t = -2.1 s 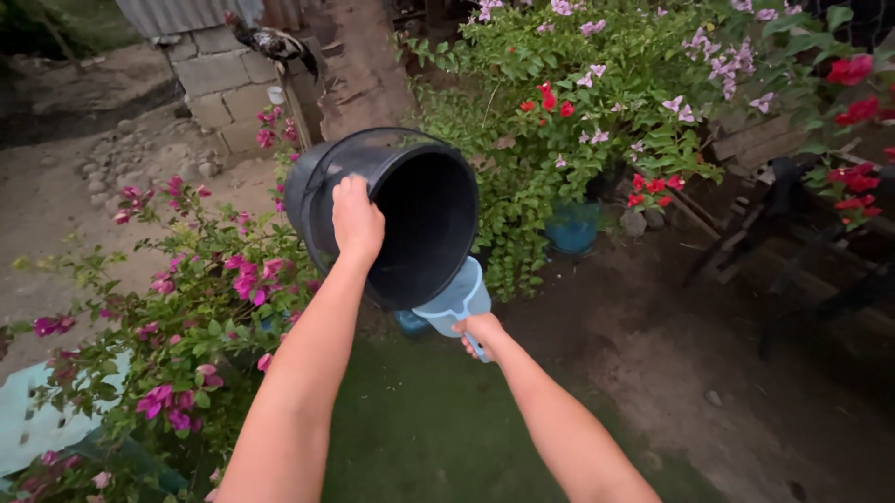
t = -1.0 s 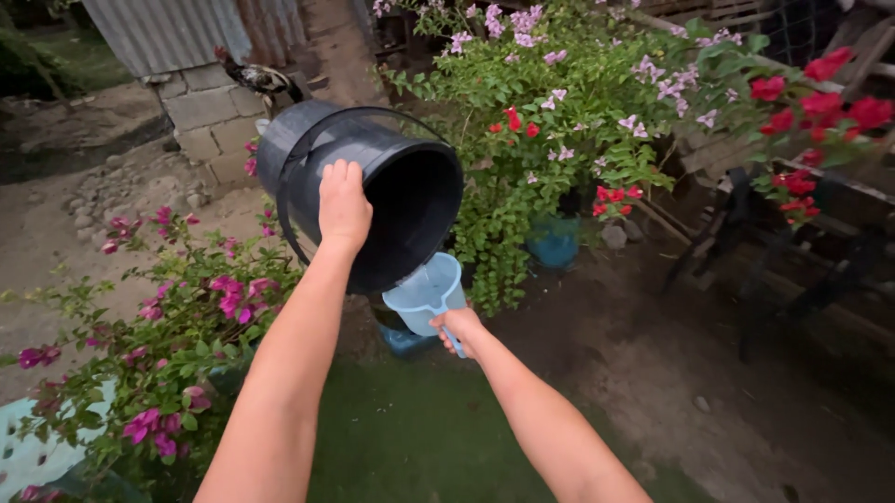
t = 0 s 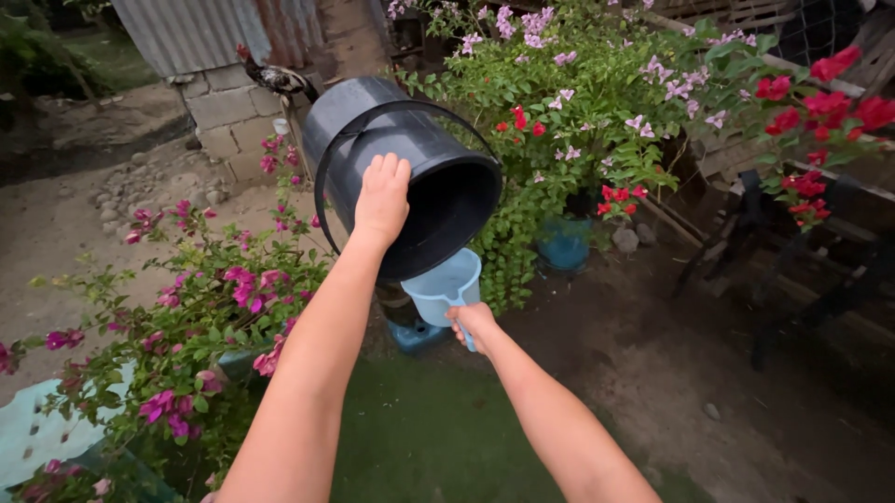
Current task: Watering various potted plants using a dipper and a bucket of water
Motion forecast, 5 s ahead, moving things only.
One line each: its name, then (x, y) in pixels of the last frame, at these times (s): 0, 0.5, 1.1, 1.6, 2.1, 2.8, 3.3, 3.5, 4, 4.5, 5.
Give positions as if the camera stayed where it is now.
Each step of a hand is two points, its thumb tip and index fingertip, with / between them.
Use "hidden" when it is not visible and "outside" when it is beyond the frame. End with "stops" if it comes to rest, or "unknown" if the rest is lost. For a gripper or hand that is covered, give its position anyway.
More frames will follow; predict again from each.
black plastic bucket: (404, 177) (395, 224) (399, 290) (414, 348) (415, 386) (420, 409) (434, 401) stops
light blue plastic dipper: (445, 288) (463, 304) (515, 298) (473, 289) (442, 342) (446, 355) (442, 328) (451, 311) (413, 252) (269, 223) (177, 238)
left hand: (399, 185)/(403, 177) (377, 208)/(380, 201) (353, 297)/(338, 295) (378, 356)/(369, 360) (384, 394)/(374, 402) (403, 428)/(367, 424) (414, 365)/(397, 342) (412, 339)/(395, 311) (363, 302)/(336, 271) (210, 309)/(176, 282) (133, 332)/(99, 310)
right hand: (448, 313)/(452, 321) (455, 329)/(462, 335) (500, 333)/(505, 338) (473, 339)/(477, 343) (445, 387)/(449, 390) (450, 399)/(454, 403) (448, 373)/(452, 377) (450, 356)/(460, 358) (415, 302)/(420, 304) (281, 281)/(290, 280) (199, 296)/(212, 291)

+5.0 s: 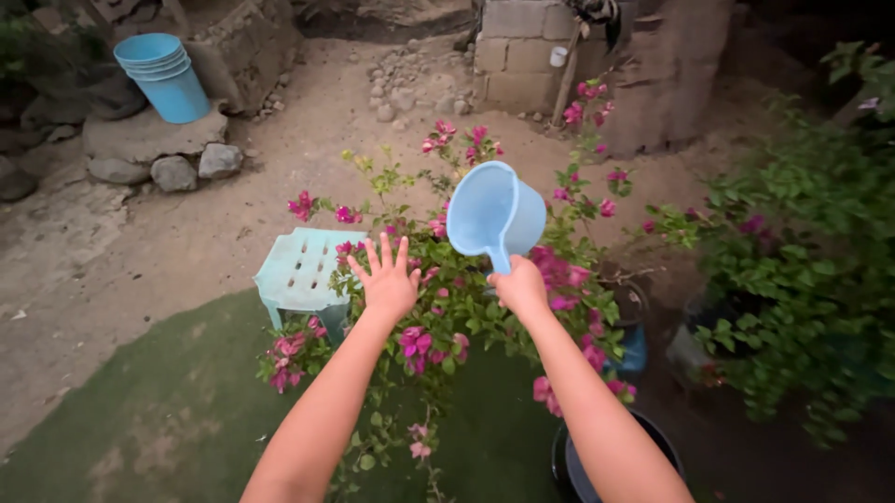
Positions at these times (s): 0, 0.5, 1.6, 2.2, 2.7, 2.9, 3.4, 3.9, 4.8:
light blue plastic dipper: (495, 214) (483, 195) (525, 166) (525, 171) (535, 166) (536, 164) (542, 164) (560, 168) (598, 178)
left hand: (420, 271)/(404, 239) (435, 240)/(421, 211) (469, 209)/(463, 181) (469, 214)/(462, 188) (474, 214)/(467, 189) (473, 214)/(466, 190) (476, 213)/(471, 190) (489, 215)/(484, 190) (514, 220)/(512, 194)
right hand: (490, 280)/(499, 276) (484, 251)/(494, 244) (518, 212)/(527, 210) (516, 216)/(526, 212) (528, 211)/(534, 208) (529, 210)/(534, 208) (535, 212)/(540, 210) (551, 216)/(556, 215) (583, 227)/(587, 227)

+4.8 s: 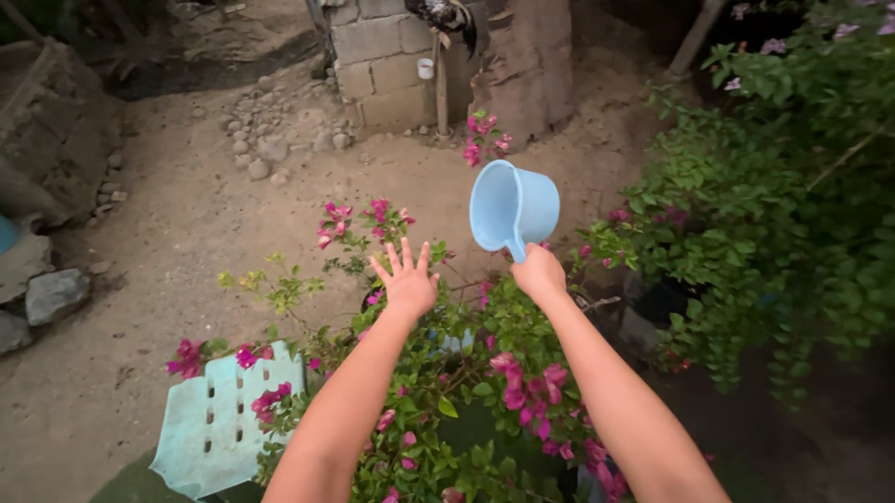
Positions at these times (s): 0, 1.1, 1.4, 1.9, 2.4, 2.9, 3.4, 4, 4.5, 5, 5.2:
light blue plastic dipper: (513, 208) (566, 224) (563, 231) (553, 245) (563, 263) (539, 274) (479, 282) (400, 297) (373, 291) (380, 272) (389, 261)
left hand: (438, 275)/(426, 245) (485, 275)/(477, 245) (483, 282)/(474, 252) (480, 292)/(472, 262) (485, 307)/(478, 273) (462, 317)/(454, 282) (411, 329)/(401, 295) (359, 342)/(343, 310) (342, 342)/(323, 312) (352, 333)/(335, 305) (358, 322)/(342, 296)
right hand: (516, 267)/(519, 262) (568, 283)/(569, 280) (565, 293)/(567, 287) (555, 311)/(559, 303) (565, 332)/(568, 323) (546, 349)/(553, 339) (495, 361)/(502, 350) (431, 368)/(440, 354) (408, 357)/(415, 342) (411, 330)/(418, 319) (418, 317)/(425, 306)

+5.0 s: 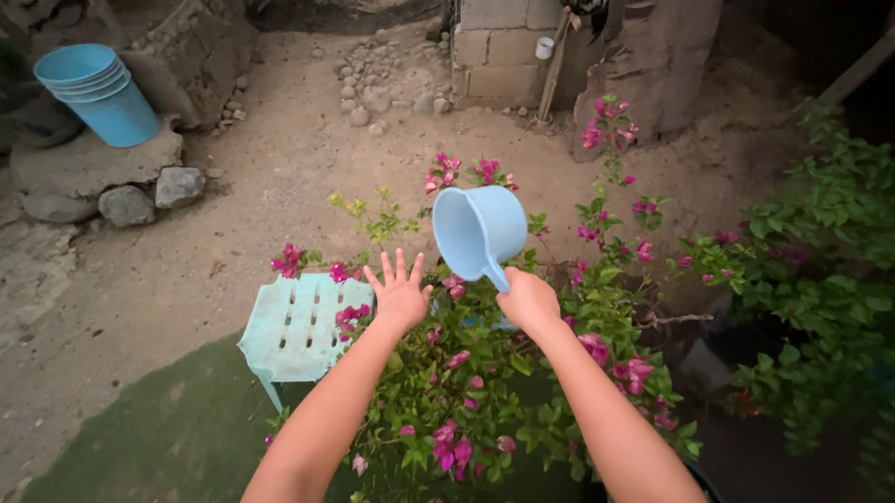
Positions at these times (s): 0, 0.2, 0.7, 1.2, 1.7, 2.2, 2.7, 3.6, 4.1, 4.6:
light blue plastic dipper: (478, 233) (488, 224) (510, 213) (520, 203) (528, 192) (554, 197) (617, 210) (733, 243) (750, 239) (765, 221)
left hand: (431, 287)/(421, 256) (440, 279)/(429, 249) (462, 267)/(452, 238) (474, 255)/(463, 228) (478, 250)/(467, 223) (498, 251)/(488, 223) (538, 257)/(532, 228) (632, 276)/(628, 246) (653, 280)/(649, 250) (654, 277)/(649, 247)
right hand: (497, 299)/(504, 289) (504, 288)/(512, 279) (524, 274)/(529, 267) (532, 263)/(537, 257) (538, 255)/(544, 250) (562, 259)/(565, 253) (615, 278)/(622, 272) (720, 313)/(725, 306) (743, 309)/(749, 304) (763, 300)/(761, 293)

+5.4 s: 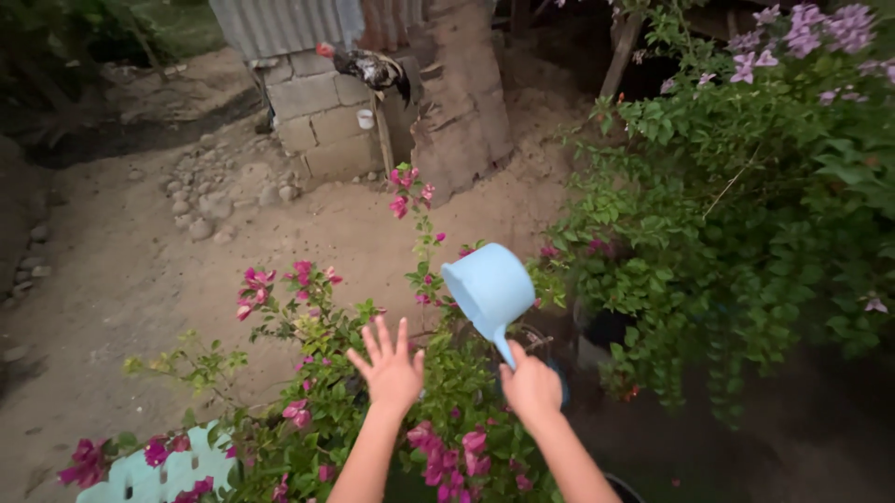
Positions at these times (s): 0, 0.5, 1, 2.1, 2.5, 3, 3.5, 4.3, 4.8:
light blue plastic dipper: (488, 289) (420, 309) (394, 313) (386, 317) (384, 316) (385, 316) (381, 317) (380, 331) (412, 329)
left hand: (422, 349)/(401, 318) (356, 393)/(334, 361) (328, 397)/(297, 365) (326, 394)/(297, 362) (324, 396)/(295, 365) (326, 397)/(296, 366) (323, 397)/(293, 365) (316, 409)/(287, 374) (357, 411)/(331, 372)
right hand: (503, 368)/(508, 344) (456, 394)/(462, 359) (436, 399)/(440, 376) (402, 391)/(406, 385) (399, 392)/(402, 386) (400, 394)/(404, 384) (398, 394)/(401, 383) (396, 413)/(400, 404) (420, 420)/(431, 397)

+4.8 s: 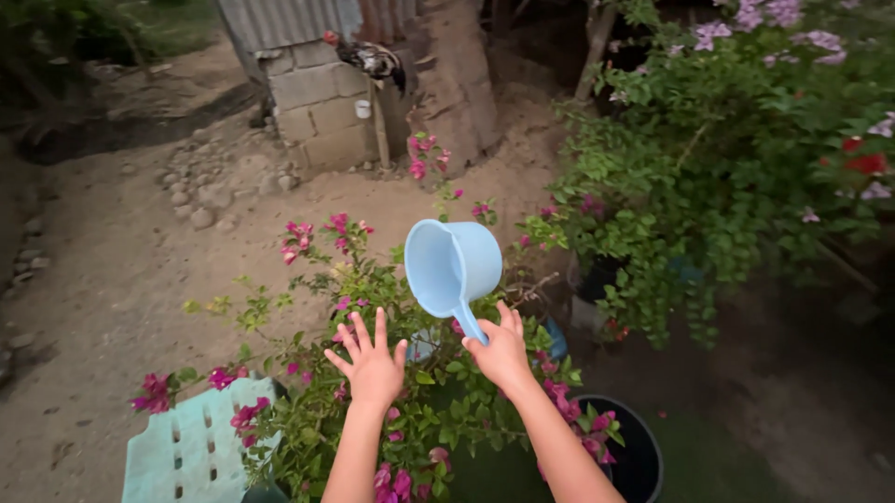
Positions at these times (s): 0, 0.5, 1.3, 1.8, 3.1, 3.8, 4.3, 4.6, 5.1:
light blue plastic dipper: (452, 268) (474, 270) (599, 285) (652, 318) (630, 367) (630, 416) (611, 422) (605, 430) (600, 436)
left hand: (405, 344)/(380, 312) (424, 341)/(403, 306) (550, 344)/(526, 313) (600, 382)/(573, 349) (612, 397)/(584, 360) (610, 432)/(587, 395) (598, 433)/(597, 394) (586, 435)/(578, 404) (589, 428)/(585, 399)
right hand: (464, 342)/(470, 326) (479, 344)/(489, 330) (611, 360)/(612, 346) (669, 397)/(668, 382) (645, 408)/(651, 399) (636, 440)/(650, 434) (611, 443)/(623, 441) (608, 450)/(616, 451) (604, 450)/(615, 450)

